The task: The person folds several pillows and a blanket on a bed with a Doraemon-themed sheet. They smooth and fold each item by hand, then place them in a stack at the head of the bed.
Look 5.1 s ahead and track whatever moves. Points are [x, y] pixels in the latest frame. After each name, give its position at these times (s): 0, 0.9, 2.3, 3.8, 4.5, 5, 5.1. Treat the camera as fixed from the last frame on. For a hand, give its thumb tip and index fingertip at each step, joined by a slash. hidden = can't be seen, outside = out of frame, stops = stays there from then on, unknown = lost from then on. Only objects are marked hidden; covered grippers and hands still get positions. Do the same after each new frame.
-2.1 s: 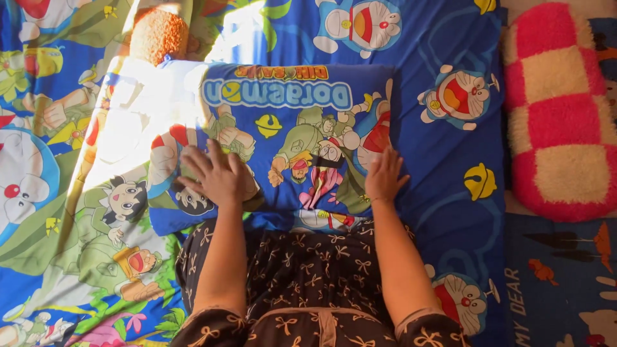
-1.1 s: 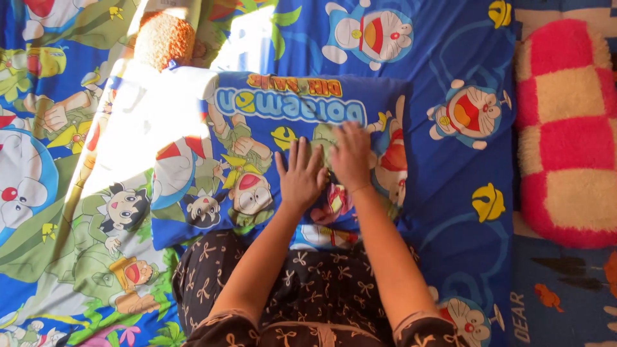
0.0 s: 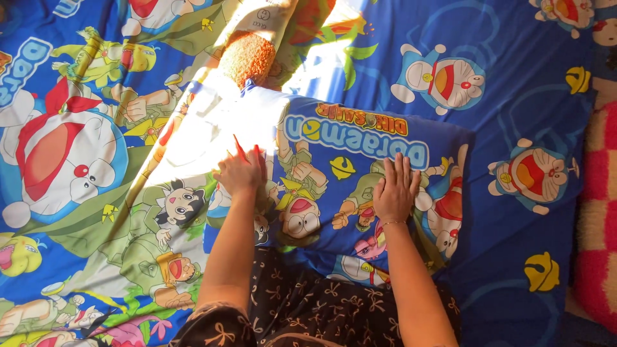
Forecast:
blue Doraemon pillow: [335, 181] [321, 191] [335, 186] [330, 188] [322, 208] stops
left hand: [253, 148]/[238, 154] [324, 169]/[321, 143] [345, 216]/[348, 191] [257, 168]/[237, 153] [348, 159]/[349, 135] [286, 124]/[272, 111] [273, 131]/[255, 118]
right hand: [382, 178]/[387, 157] [328, 163]/[332, 138] [350, 197]/[359, 177] [432, 206]/[444, 194] [349, 173]/[350, 150] [405, 162]/[421, 148] [420, 171]/[435, 159]

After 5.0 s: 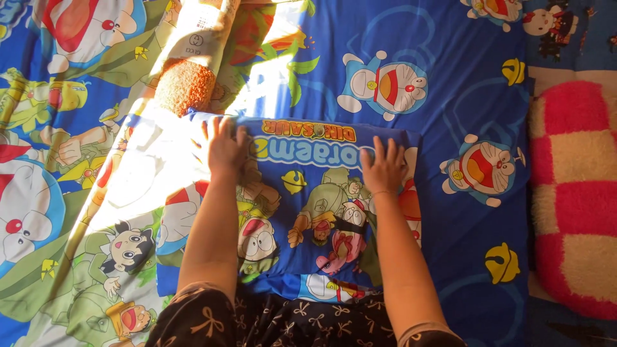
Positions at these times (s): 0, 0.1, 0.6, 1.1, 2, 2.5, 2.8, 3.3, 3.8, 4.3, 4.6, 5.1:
blue Doraemon pillow: [291, 202] [292, 205] [293, 193] [302, 181] [295, 176] [299, 179] [300, 181] [291, 219] [219, 284] [76, 327] outside outside
left hand: [243, 126]/[228, 115] [231, 134]/[212, 123] [257, 172]/[231, 161] [338, 210]/[331, 186] [317, 208]/[296, 193] [328, 231]/[284, 225] [304, 217]/[293, 227] [299, 233]/[303, 233] outside outside outside outside
right hand: [364, 153]/[379, 138] [380, 160]/[394, 148] [376, 190]/[400, 176] [352, 210]/[359, 189] [375, 207]/[390, 190] [380, 205]/[394, 189] [383, 205]/[396, 187] [359, 181]/[369, 157] [276, 222]/[264, 234] [179, 241]/[173, 232] [132, 196]/[133, 189] [109, 102]/[122, 104]

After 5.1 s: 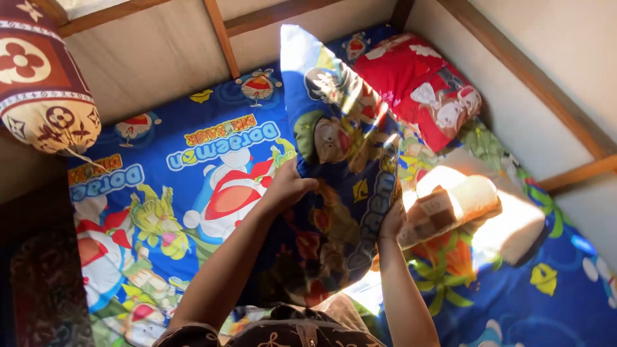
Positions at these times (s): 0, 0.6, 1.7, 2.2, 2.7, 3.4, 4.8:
blue Doraemon pillow: [333, 173] [348, 150] [116, 31] [106, 45] [105, 48] [77, 42] hidden
left hand: [315, 183]/[317, 166] [324, 130]/[315, 123] outside outside outside [109, 11]/outside [407, 159]/[399, 146]
right hand: [399, 197]/[395, 196] [423, 166]/[417, 165] [211, 32]/[205, 32] [183, 25]/[177, 25] [201, 40]/[197, 42] [222, 45]/[219, 46] [437, 157]/[461, 157]

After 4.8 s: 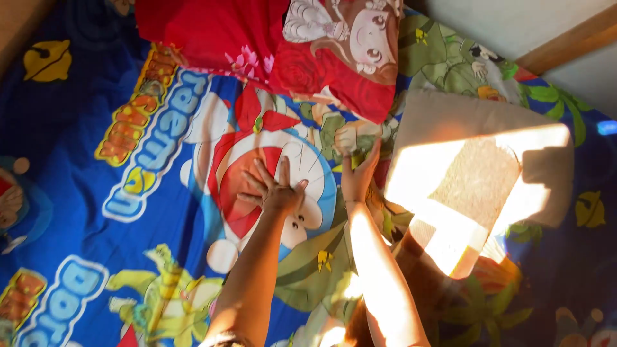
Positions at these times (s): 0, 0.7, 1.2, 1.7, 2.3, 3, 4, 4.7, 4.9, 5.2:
red cartoon pillow: [280, 43] [269, 43] [269, 103] [244, 254] outside outside outside outside outside outside
left hand: [306, 184]/[283, 159] [306, 180]/[281, 160] [280, 222]/[267, 199] [207, 292]/[192, 271] outside outside outside outside outside outside/[184, 338]
right hand: [345, 154]/[378, 138] [343, 116]/[359, 105] [293, 215]/[305, 202] outside/[255, 322] outside outside outside outside outside outside/[175, 341]

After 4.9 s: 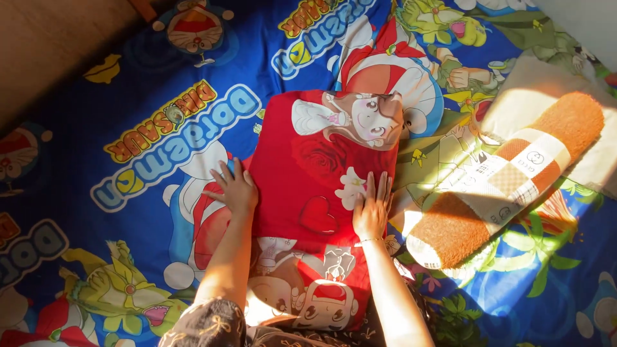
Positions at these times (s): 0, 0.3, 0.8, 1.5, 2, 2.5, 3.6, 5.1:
red cartoon pillow: [318, 207] [311, 199] [307, 201] [316, 208] [307, 216] [300, 219] [308, 216] [308, 205]
left hand: [247, 171]/[236, 159] [322, 166]/[324, 144] [295, 142]/[281, 125] [319, 222]/[304, 196] [281, 249]/[270, 220] [327, 252]/[318, 222] [347, 237]/[346, 207] [299, 197]/[294, 174]
right hand: [359, 194]/[372, 173] [323, 164]/[321, 140] [349, 149]/[364, 132] [356, 210]/[380, 193] [330, 242]/[341, 219] [331, 247]/[342, 222] [337, 244]/[345, 222] [333, 147]/[350, 129]

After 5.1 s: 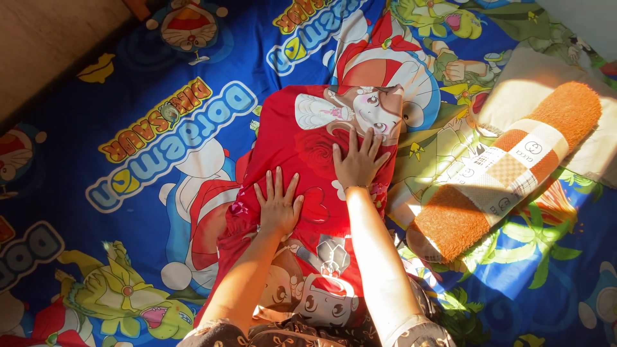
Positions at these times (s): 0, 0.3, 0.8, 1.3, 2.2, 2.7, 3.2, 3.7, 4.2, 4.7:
red cartoon pillow: [310, 204] [310, 210] [319, 209] [322, 217] outside outside outside outside hidden hidden
left hand: [302, 196]/[296, 173] [301, 198]/[295, 175] [288, 212]/[265, 191] [280, 219]/[265, 218] unknown
right hand: [336, 146]/[354, 128] [353, 173]/[373, 155] [373, 217]/[393, 206] [379, 220]/[383, 221] [176, 83]/[165, 69] outside outside [251, 95]/[250, 61] [451, 165]/[448, 162] [480, 125]/[465, 124]

